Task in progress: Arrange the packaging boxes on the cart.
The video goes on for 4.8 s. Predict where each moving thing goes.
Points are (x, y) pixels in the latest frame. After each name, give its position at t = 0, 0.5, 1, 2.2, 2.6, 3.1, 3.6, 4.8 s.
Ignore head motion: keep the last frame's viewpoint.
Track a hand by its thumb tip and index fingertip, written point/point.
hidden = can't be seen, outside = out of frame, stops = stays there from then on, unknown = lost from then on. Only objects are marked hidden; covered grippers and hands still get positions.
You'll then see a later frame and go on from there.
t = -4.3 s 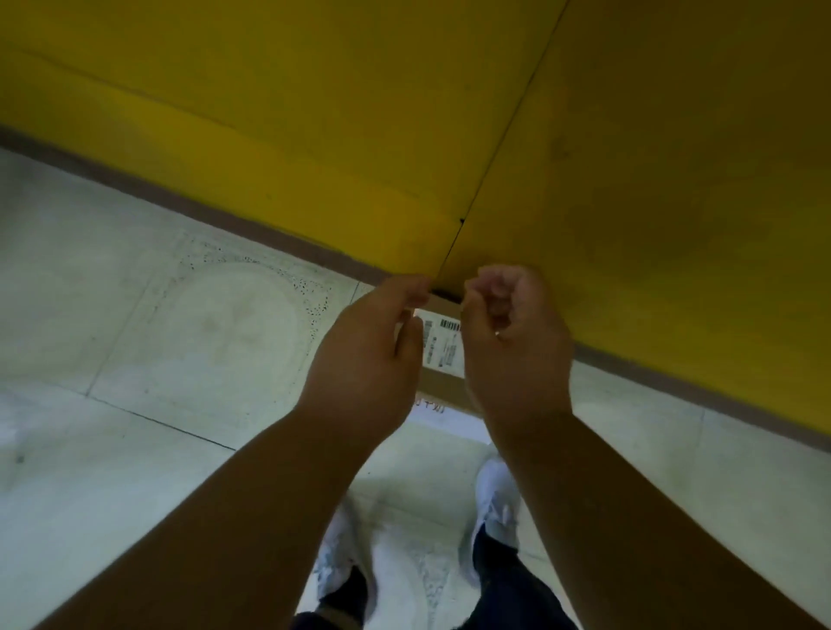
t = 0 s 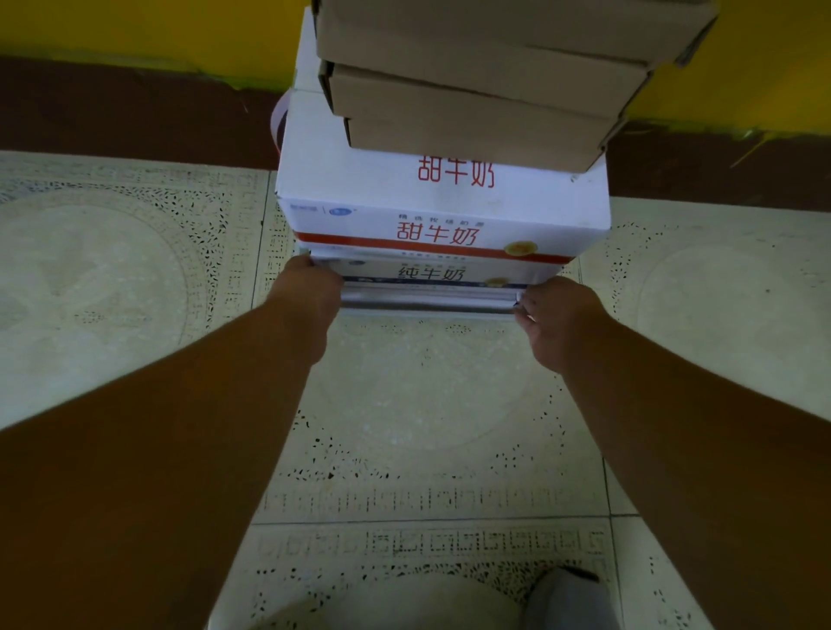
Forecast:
stack of brown cardboard boxes: (487, 71) (487, 71) (487, 71) outside outside outside outside outside

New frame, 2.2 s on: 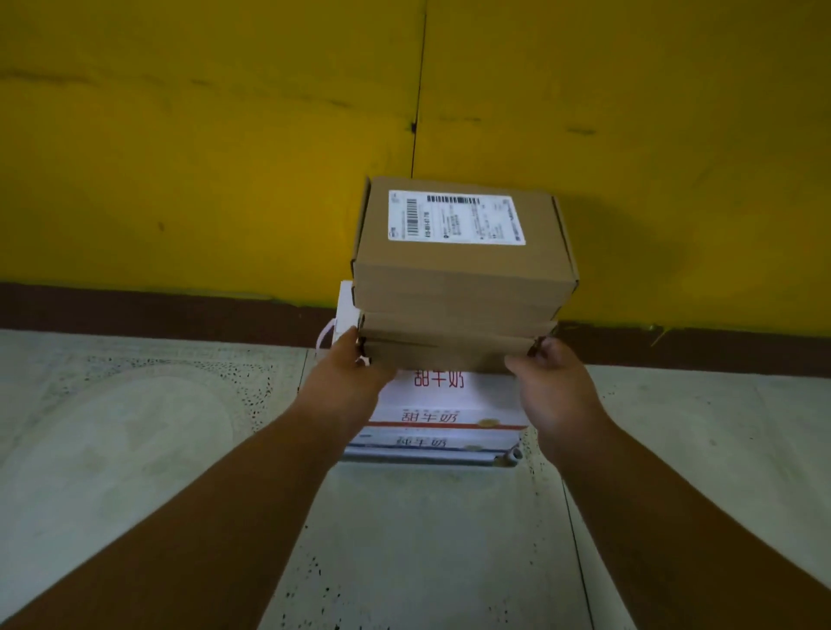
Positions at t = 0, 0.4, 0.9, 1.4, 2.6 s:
stack of brown cardboard boxes: (457, 275) (454, 268) (449, 257) (442, 256) (442, 254)
left hand: (399, 349)/(390, 316) (389, 353)/(392, 331) (391, 345)/(354, 293) (382, 320)/(382, 289) (380, 293)/(338, 239)
right hand: (505, 353)/(508, 339) (497, 339)/(498, 326) (489, 324)/(489, 310) (505, 329)/(510, 304) (509, 315)/(557, 273)

